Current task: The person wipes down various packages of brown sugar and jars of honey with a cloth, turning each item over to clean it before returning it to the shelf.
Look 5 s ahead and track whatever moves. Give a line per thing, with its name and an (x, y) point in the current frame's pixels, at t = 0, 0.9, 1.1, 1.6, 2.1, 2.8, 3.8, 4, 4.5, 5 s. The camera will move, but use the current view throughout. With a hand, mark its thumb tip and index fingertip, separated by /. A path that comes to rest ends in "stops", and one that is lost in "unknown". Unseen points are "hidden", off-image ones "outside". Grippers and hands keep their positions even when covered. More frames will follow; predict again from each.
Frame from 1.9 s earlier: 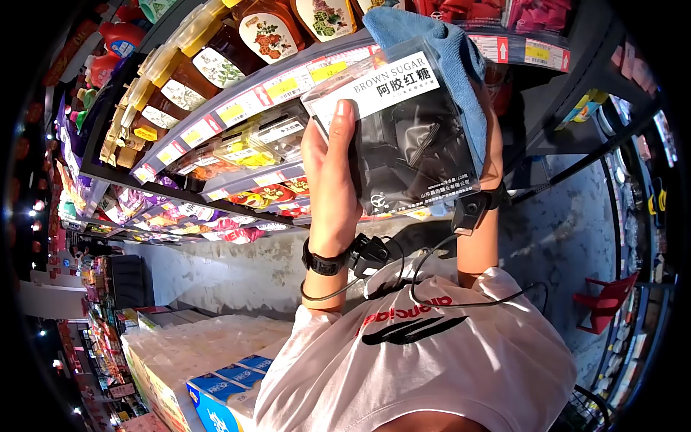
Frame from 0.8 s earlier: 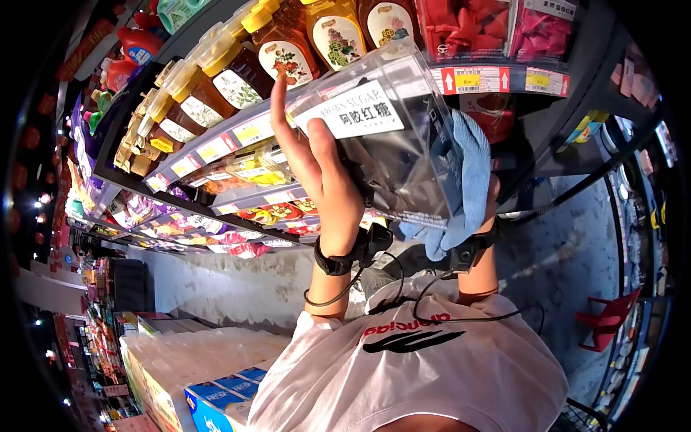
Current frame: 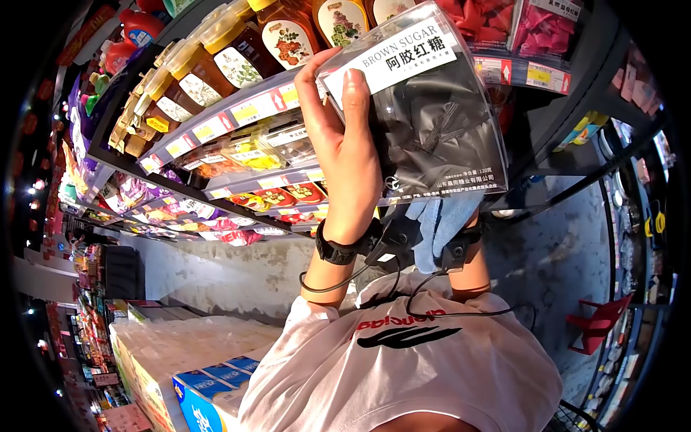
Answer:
blue cleaning cloth: (441, 225) (490, 147) (469, 158) (461, 153) (465, 119) (454, 112) (477, 168) (476, 177) (500, 171) (512, 166)
clear box of black sugar packets: (419, 113) (473, 135) (452, 130) (390, 137) (416, 152) (398, 178) (359, 129) (354, 128) (343, 128) (351, 128)
left hand: (355, 72)/(337, 51) (391, 110)/(409, 74) (439, 192)/(400, 69) (301, 136)/(328, 116) (346, 161)/(365, 139) (337, 177)/(352, 166) (339, 146)/(327, 115) (332, 144)/(319, 110) (390, 119)/(370, 93) (401, 98)/(385, 98)
right hand: (453, 125)/(428, 100) (469, 143)/(452, 104) (462, 121)/(455, 99) (461, 138)/(448, 94) (466, 112)/(450, 92) (447, 122)/(437, 99) (483, 167)/(482, 151) (486, 168)/(480, 153) (521, 139)/(514, 130) (535, 138)/(530, 126)

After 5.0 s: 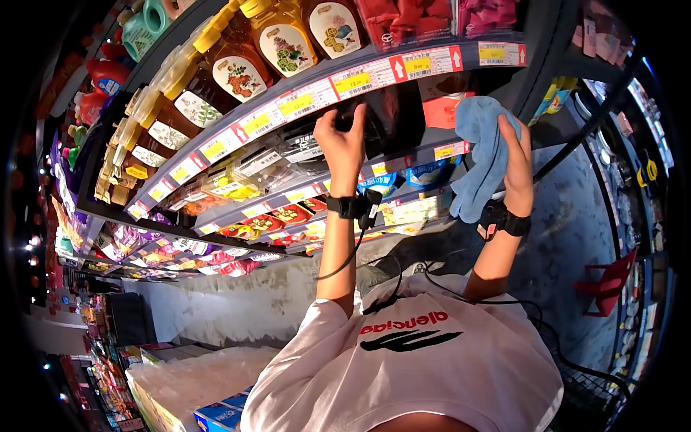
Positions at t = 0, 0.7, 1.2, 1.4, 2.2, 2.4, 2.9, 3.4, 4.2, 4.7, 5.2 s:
blue cleaning cloth: (483, 151) (440, 143) (454, 145) (411, 139) (456, 193) (467, 205) (469, 202) (471, 157) (470, 187) (436, 196) (389, 209)
black brown sugar pouch: (380, 113) (408, 123) (380, 136) (315, 124) (357, 165) (356, 165) (373, 165) (382, 173) (386, 182) (411, 182) (342, 176)
left hand: (359, 107)/(344, 110) (414, 145)/(389, 113) (402, 171)/(378, 158) (354, 174)/(325, 160) (338, 186)/(339, 164) (340, 176)/(343, 162) (361, 176)/(366, 164) (364, 182)/(375, 169) (364, 180)/(353, 161) (394, 208)/(369, 154) (374, 257)/(336, 192)
right hand: (500, 118)/(494, 107) (446, 109)/(440, 102) (451, 151)/(450, 117) (387, 177)/(411, 113) (455, 171)/(429, 170) (448, 180)/(434, 167) (429, 146)/(430, 123) (427, 91)/(426, 69) (437, 183)/(424, 163) unknown

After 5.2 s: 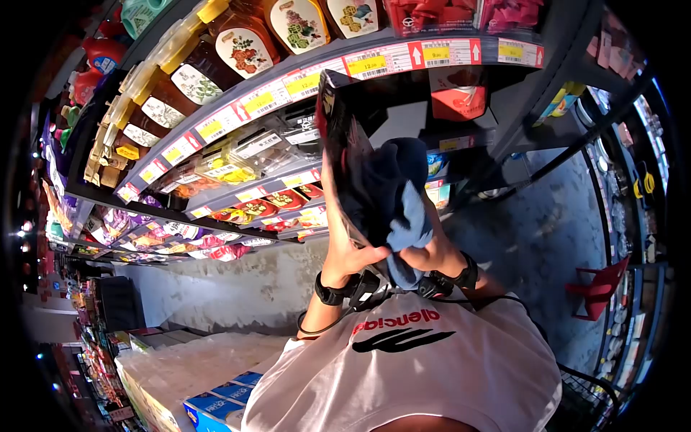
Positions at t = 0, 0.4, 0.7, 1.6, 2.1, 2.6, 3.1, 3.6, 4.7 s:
blue cleaning cloth: (397, 200) (370, 183) (370, 207) (345, 199) (374, 148) (340, 233) (378, 174) (356, 247) (420, 243)
black brown sugar pouch: (348, 162) (323, 203) (310, 194) (321, 192) (365, 226) (322, 203) (344, 219) (327, 193) (409, 144)
left hand: (380, 250)/(338, 179) (312, 241)/(340, 199) (285, 219)/(311, 186) (317, 232)/(342, 206) (365, 251)/(360, 209) (308, 229)/(342, 206) (326, 218)/(352, 204) (367, 246)/(361, 218) (425, 170)/(391, 122)
right hand: (387, 247)/(386, 186) (365, 205)/(363, 152) (372, 230)/(364, 183) (377, 245)/(357, 226) (379, 179)/(377, 136) (380, 253)/(355, 233) (381, 189)/(393, 177) (398, 265)/(377, 248) (427, 185)/(414, 177)

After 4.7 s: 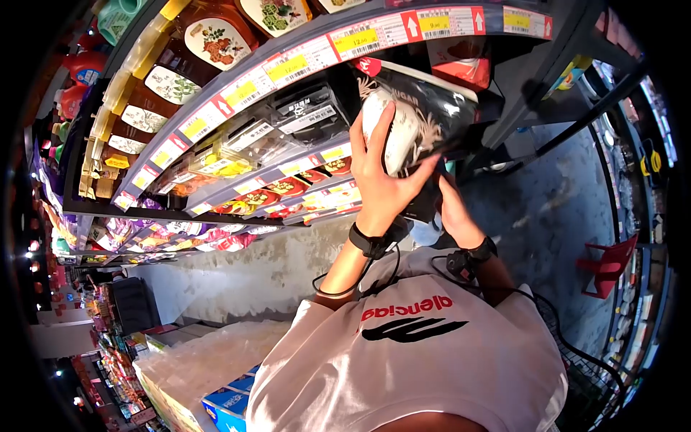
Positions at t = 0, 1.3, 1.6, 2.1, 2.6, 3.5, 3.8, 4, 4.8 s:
blue cleaning cloth: (428, 229) (426, 107) (457, 139) (482, 135) (502, 103) (470, 99) (450, 70) (454, 77) (588, 73)
black brown sugar pouch: (410, 124) (383, 75) (390, 81) stops
coral red sugar pouch: (461, 63) (461, 63) (461, 63) (469, 71) (454, 85) (459, 74) (453, 91) (454, 87) (459, 74)
left hand: (429, 153)/(388, 103) (402, 90)/(395, 61) (415, 96)/(415, 69) (469, 60)/(451, 51) (458, 84)/(446, 68) (454, 92)/(448, 69) (454, 93)/(443, 72) (441, 95)/(439, 83) (466, 81)/(461, 57)
right hand: (433, 167)/(418, 159) (413, 113)/(414, 107) (462, 125)/(459, 115) (487, 151)/(485, 135) (487, 118)/(501, 105) (469, 108)/(470, 94) (465, 57)/(467, 34) (464, 79)/(466, 66) (567, 66)/(578, 56)

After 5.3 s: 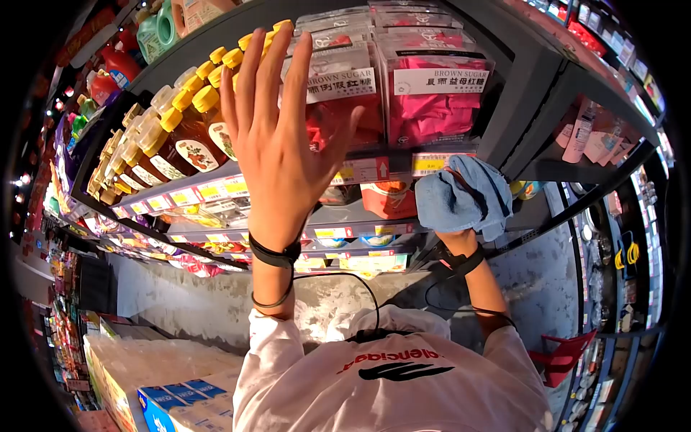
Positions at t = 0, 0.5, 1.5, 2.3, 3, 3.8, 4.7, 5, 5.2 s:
blue cleaning cloth: (464, 199) (454, 195) (404, 314) (347, 282) (305, 268) (278, 316) (304, 302) (323, 315) (319, 317)
clear box of red sugar packets: (339, 103) (321, 118) (351, 274) (306, 245) (297, 232) (269, 285) (288, 276) (297, 285) (305, 286)
left hand: (343, 105)/(319, 42) (311, 140)/(294, 80) (348, 289)/(315, 229) (265, 275)/(232, 225) (242, 282)/(208, 240) (246, 298)/(220, 238) (272, 296)/(268, 263) (272, 290)/(268, 266) (289, 296)/(289, 267)
right hand: (432, 198)/(435, 172) (450, 185)/(454, 173) (384, 276)/(370, 239) (356, 260)/(364, 236) (306, 262)/(313, 235) (282, 311)/(276, 249) (307, 291)/(306, 257) (327, 307)/(325, 270) (322, 307)/(323, 255)

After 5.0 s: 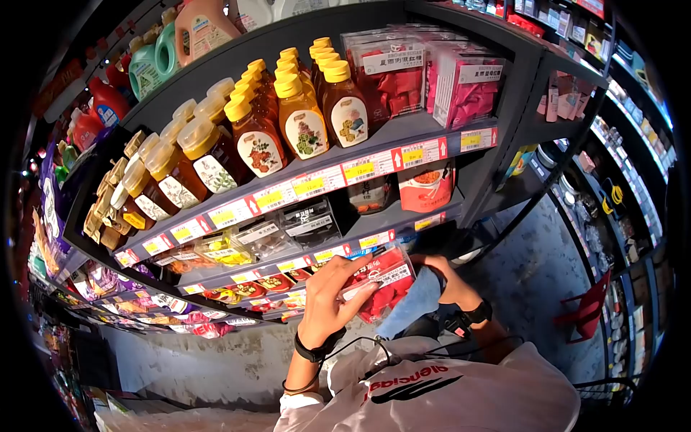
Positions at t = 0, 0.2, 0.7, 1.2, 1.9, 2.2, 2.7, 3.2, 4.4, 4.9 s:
blue cleaning cloth: (415, 302) (428, 292) (468, 237) (485, 215) (474, 210) (514, 180) (453, 220) (404, 249) (398, 245) (368, 255)
clear box of red sugar packets: (378, 283) (395, 274) (375, 121) (404, 86) stops
clear box of pink sugar packets: (469, 87) (469, 87) (469, 87) (469, 87) (495, 109) (480, 169) (420, 250) (355, 272) (341, 272) (324, 262)
left hand: (374, 282)/(370, 254) (398, 277)/(396, 244) (384, 136)/(340, 94) (406, 77)/(417, 45) (487, 111)/(497, 90) (486, 162)/(454, 124) (419, 241)/(394, 221) (338, 274)/(313, 259) (344, 296)/(316, 276) (330, 299)/(300, 279)
right hand: (415, 294)/(406, 257) (427, 282)/(417, 229) (472, 232)/(458, 210) (490, 210)/(478, 190) (482, 198)/(464, 198) (513, 183)/(487, 176) (443, 235)/(452, 188) (394, 264)/(390, 230) (381, 250)/(378, 231) (353, 285)/(357, 252)

